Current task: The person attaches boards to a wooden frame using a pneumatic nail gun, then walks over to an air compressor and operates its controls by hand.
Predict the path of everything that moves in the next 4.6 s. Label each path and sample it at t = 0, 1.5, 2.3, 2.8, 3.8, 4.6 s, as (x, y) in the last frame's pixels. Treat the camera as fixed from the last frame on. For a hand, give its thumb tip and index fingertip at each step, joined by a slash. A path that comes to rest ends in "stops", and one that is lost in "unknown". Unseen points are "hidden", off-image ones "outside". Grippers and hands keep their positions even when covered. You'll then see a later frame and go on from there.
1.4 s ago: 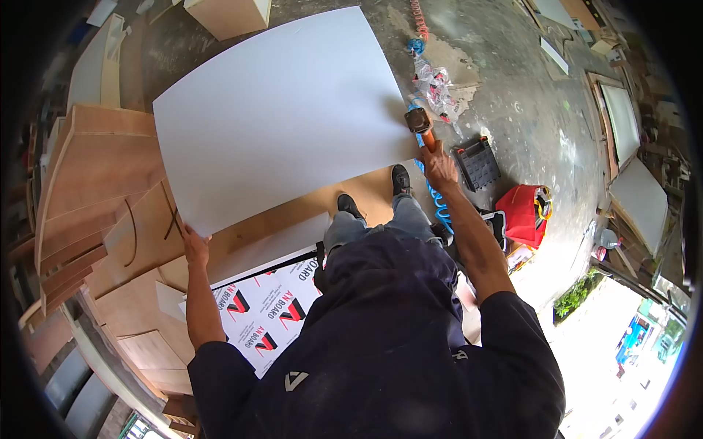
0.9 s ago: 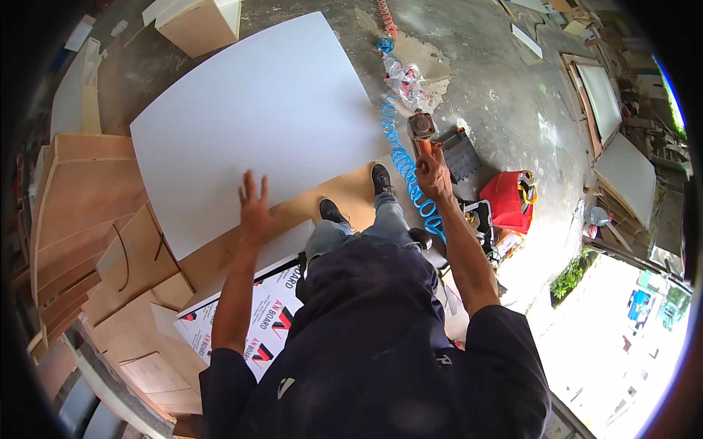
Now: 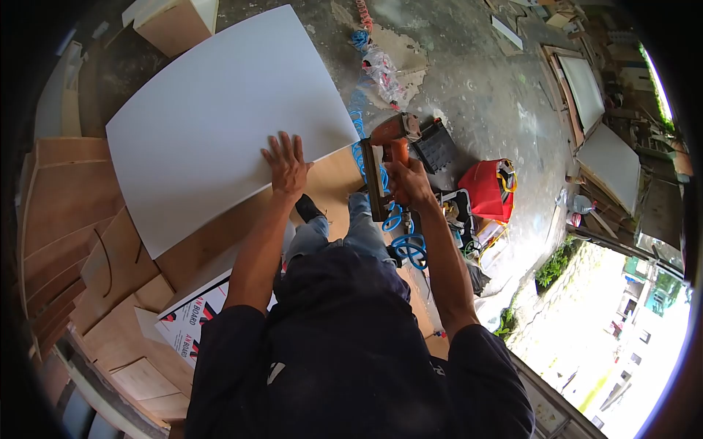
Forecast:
orange pneumatic nail gun: (391, 150) (366, 149) (348, 156) (343, 157) (295, 211) (310, 185)
blue coiled air hose: (400, 233) (392, 236) (379, 241) (375, 242) (367, 194) (350, 231)
right hand: (387, 163)/(391, 169) (366, 169)/(368, 174) (348, 177)/(349, 180) (344, 179)/(346, 182) (315, 223)/(310, 207) (316, 209)/(317, 206)

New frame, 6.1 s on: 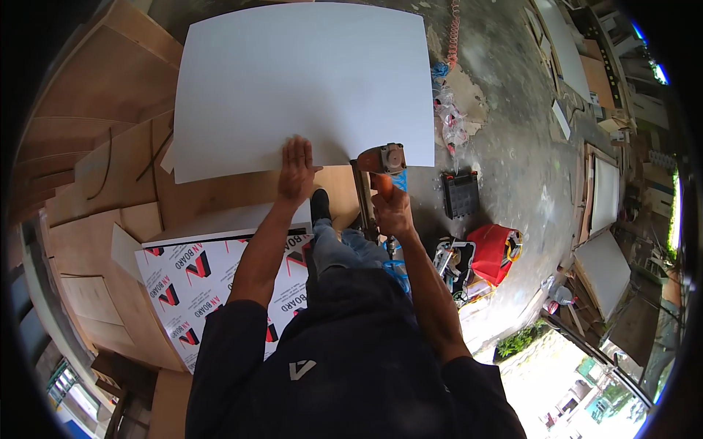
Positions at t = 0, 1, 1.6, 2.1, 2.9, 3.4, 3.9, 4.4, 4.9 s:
orange pneumatic nail gun: (379, 176) (346, 170) (342, 171) (353, 175) (310, 174) (343, 162) (300, 171) stops
blue coiled air hose: (397, 236) (384, 217) (385, 219) (381, 251) (351, 243) (363, 246) (342, 229) stops
left hand: (320, 169)/(306, 141) (320, 167)/(309, 140) (317, 165)/(310, 140) (235, 175)/(216, 152) (200, 180)/(179, 157) stops
right hand: (375, 197)/(373, 194) (348, 194)/(344, 184) (343, 194)/(340, 185) (352, 197)/(356, 198) (310, 197)/(309, 189) (339, 185)/(342, 188) (301, 194)/(305, 193) (297, 193)/(295, 186) (296, 193)/(295, 184)

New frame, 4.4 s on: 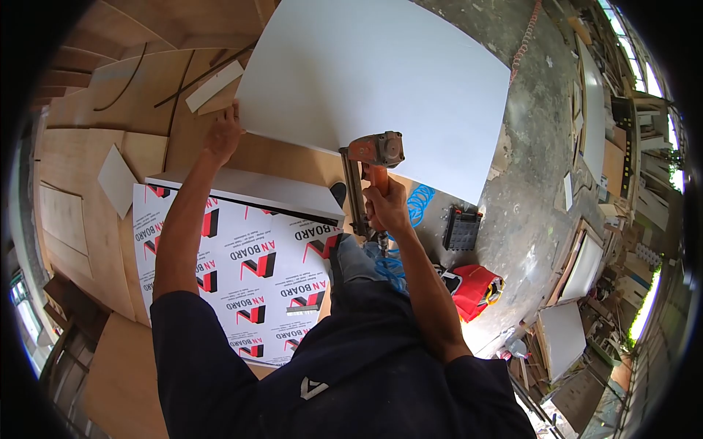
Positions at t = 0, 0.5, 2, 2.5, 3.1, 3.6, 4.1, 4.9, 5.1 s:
orange pneumatic nail gun: (371, 166) (371, 165) (328, 146) (320, 147) (296, 138) (289, 136) (289, 134) (285, 131) (275, 129)
blue coiled air hose: (400, 236) (401, 235) (385, 215) (380, 209) (362, 204) (357, 206) (358, 204) (356, 200) (351, 198)
right hand: (367, 189)/(363, 180) (366, 188)/(363, 178) (326, 170)/(324, 166) (317, 168)/(318, 165) (293, 164)/(294, 162) (286, 160)/(287, 157) (285, 159)/(289, 158) (284, 155)/(285, 148) (276, 154)/(278, 154)

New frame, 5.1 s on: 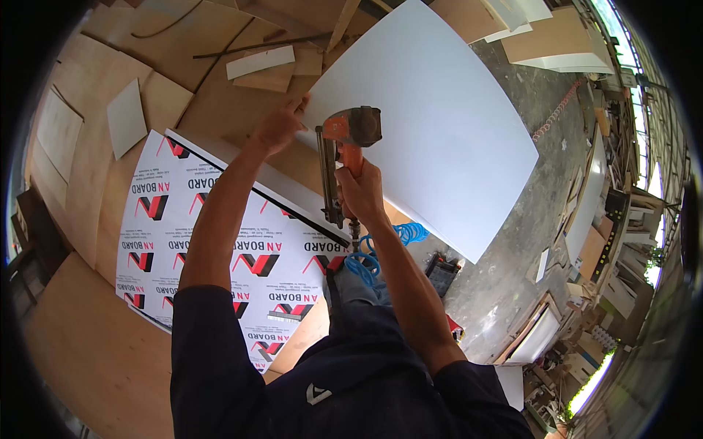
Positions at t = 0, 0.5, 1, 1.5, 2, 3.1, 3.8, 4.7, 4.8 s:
orange pneumatic nail gun: (347, 145) (327, 126) (323, 123) (327, 128) (437, 253) (544, 348) (598, 221) (578, 99) (574, 86)
blue coiled air hose: (398, 236) (393, 232) (393, 229) (399, 231) (466, 285) (522, 320) (581, 243) (592, 139) (589, 123)
left hand: (301, 130)/(306, 95) (295, 126)/(311, 95) (294, 125)/(309, 96) (298, 127)/(309, 95) (294, 129)/(300, 96) (445, 213)/(436, 186) (526, 163)/(530, 146) (519, 147)/(518, 135) (516, 142)/(514, 129)
right hand: (340, 170)/(339, 169) (323, 153)/(326, 157) (319, 150)/(322, 154) (323, 152)/(326, 155) (435, 275)/(440, 262) (535, 351)/(538, 348) (593, 226)/(593, 226) (582, 109)/(580, 102) (579, 96)/(577, 88)

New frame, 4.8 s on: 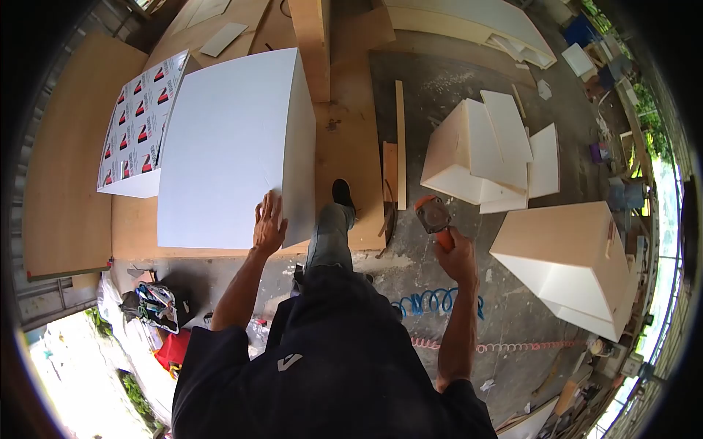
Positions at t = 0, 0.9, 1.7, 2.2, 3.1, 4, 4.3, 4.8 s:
orange pneumatic nail gun: (436, 221) (389, 64) (352, 35) (329, 44) (309, 47) (316, 49) (312, 50) (308, 49)
blue coiled air hose: (428, 302) (415, 101) (398, 34) hidden hidden hidden hidden hidden
left hand: (284, 221)/(279, 196) (292, 117)/(279, 94) (277, 73)/(274, 65) (269, 72)/(262, 65) (299, 68)/(283, 60) stops
right hand: (439, 243)/(445, 230) (396, 75)/(398, 72) (365, 35)/(360, 31) (337, 47)/(334, 42) (315, 49)/(321, 49) (320, 52)/(325, 52) (317, 54)/(319, 52) (315, 53)/(313, 50)

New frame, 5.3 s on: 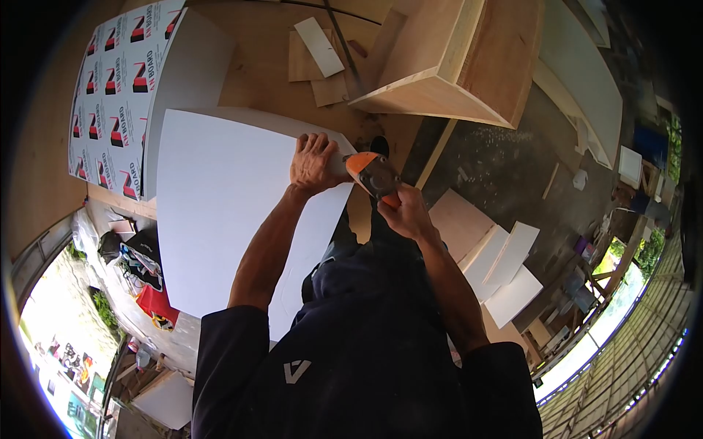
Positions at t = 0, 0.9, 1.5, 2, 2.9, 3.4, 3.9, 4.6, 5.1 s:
orange pneumatic nail gun: (375, 179) (287, 98) (169, 95) (168, 100) (168, 101) (176, 99) (203, 99) (199, 102) (206, 101)
blue coiled air hose: hidden (409, 212) (337, 89) (322, 80) (324, 72) (329, 73) (341, 70) stops
left hand: (347, 176)/(337, 149) (365, 177)/(361, 155) (364, 160)/(362, 158) stops
right hand: (381, 204)/(381, 187) (305, 121)/(308, 108) (179, 95)/(190, 87) (179, 96)/(186, 93) (181, 96)/(187, 92) (190, 95)/(196, 90) (220, 94)/(224, 90) (214, 96)/(218, 91) (225, 96)/(226, 93)

